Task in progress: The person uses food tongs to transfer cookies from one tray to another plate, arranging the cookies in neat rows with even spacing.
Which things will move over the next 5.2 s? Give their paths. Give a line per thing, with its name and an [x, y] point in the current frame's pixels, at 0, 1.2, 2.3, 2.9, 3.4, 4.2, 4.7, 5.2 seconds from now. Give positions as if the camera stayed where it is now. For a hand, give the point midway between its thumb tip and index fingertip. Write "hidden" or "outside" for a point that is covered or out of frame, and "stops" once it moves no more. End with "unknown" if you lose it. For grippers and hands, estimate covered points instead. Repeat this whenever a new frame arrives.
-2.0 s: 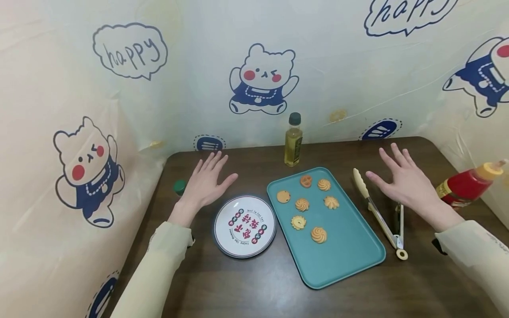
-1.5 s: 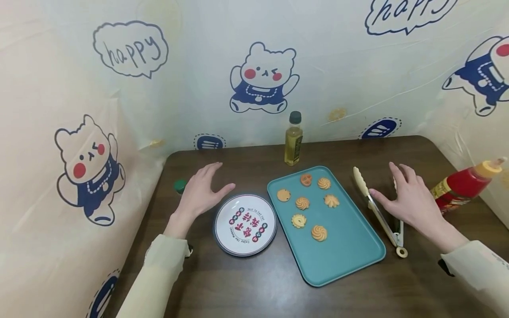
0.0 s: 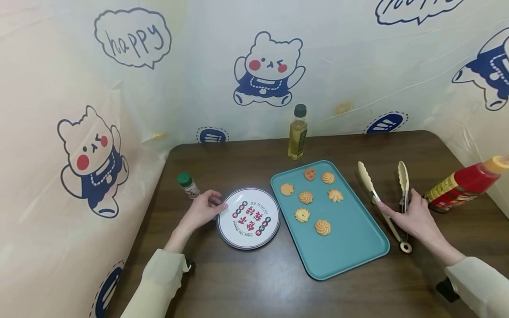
metal tongs with cream tips: [390, 203] [388, 202] [390, 188] [377, 198] [372, 205] [372, 205] [366, 202] [342, 193]
leaf-shaped ridged cookie: [336, 195] [336, 195] [336, 195] [336, 195] [336, 195] [335, 195] [330, 191] [305, 184]
right hand: [391, 197] [380, 204] [384, 188] [375, 199] [369, 206] [368, 206] [363, 202] [336, 193]

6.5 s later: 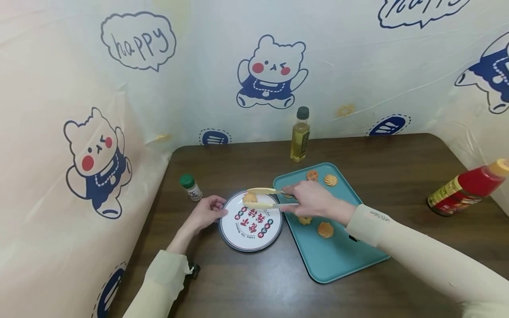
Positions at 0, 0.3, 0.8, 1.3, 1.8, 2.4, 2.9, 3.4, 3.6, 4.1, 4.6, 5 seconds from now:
metal tongs with cream tips: [280, 199] [275, 200] [274, 202] [276, 199] [293, 185] [336, 173] [360, 180] [364, 186] stops
right hand: [274, 200] [269, 202] [268, 202] [270, 200] [289, 186] [332, 173] [355, 180] [360, 186] stops

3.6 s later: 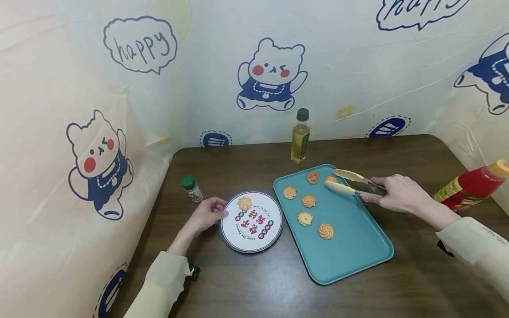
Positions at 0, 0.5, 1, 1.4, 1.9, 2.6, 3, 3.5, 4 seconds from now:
metal tongs with cream tips: [364, 187] [363, 186] [362, 188] [362, 188] [360, 184] [329, 183] [313, 187] [297, 195] [289, 202]
round swirl cookie: [331, 180] [331, 180] [331, 180] [331, 180] [328, 175] [296, 176] [280, 183] [266, 194] [261, 201]
right hand: [360, 188] [358, 187] [358, 189] [358, 189] [356, 184] [325, 183] [308, 189] [291, 198] [284, 203]

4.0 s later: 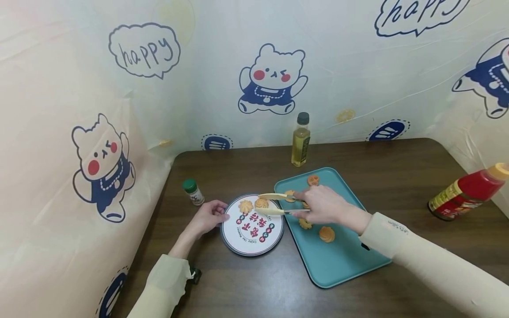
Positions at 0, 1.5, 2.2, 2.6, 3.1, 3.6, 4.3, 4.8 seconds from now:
metal tongs with cream tips: [289, 205] [290, 206] [303, 193] [319, 183] [337, 184] [343, 189] stops
right hand: [285, 206] [286, 208] [299, 196] [316, 185] [333, 184] [341, 189] stops

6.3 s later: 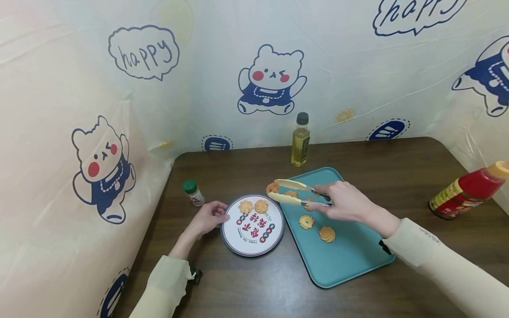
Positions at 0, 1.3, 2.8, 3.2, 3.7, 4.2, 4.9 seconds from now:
metal tongs with cream tips: [309, 196] [272, 221] [268, 223] [273, 216] [287, 203] [309, 196] [321, 199]
brown pretzel-shaped cookie: [273, 188] [238, 219] [234, 224] stops
right hand: [304, 198] [268, 222] [264, 224] [269, 217] [284, 205] [305, 198] [317, 200]

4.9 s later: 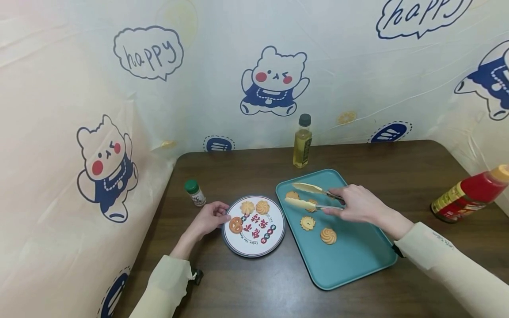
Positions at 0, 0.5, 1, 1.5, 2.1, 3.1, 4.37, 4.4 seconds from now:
metal tongs with cream tips: [323, 201] [323, 202] [323, 203] [323, 203] [322, 201] [295, 211] [287, 224] [287, 224]
flat round golden cookie: [292, 196] [292, 196] [292, 196] [291, 196] [289, 195] [262, 209] [254, 224] [254, 224]
right hand: [319, 201] [319, 204] [319, 204] [319, 204] [317, 202] [290, 214] [282, 225] [282, 225]

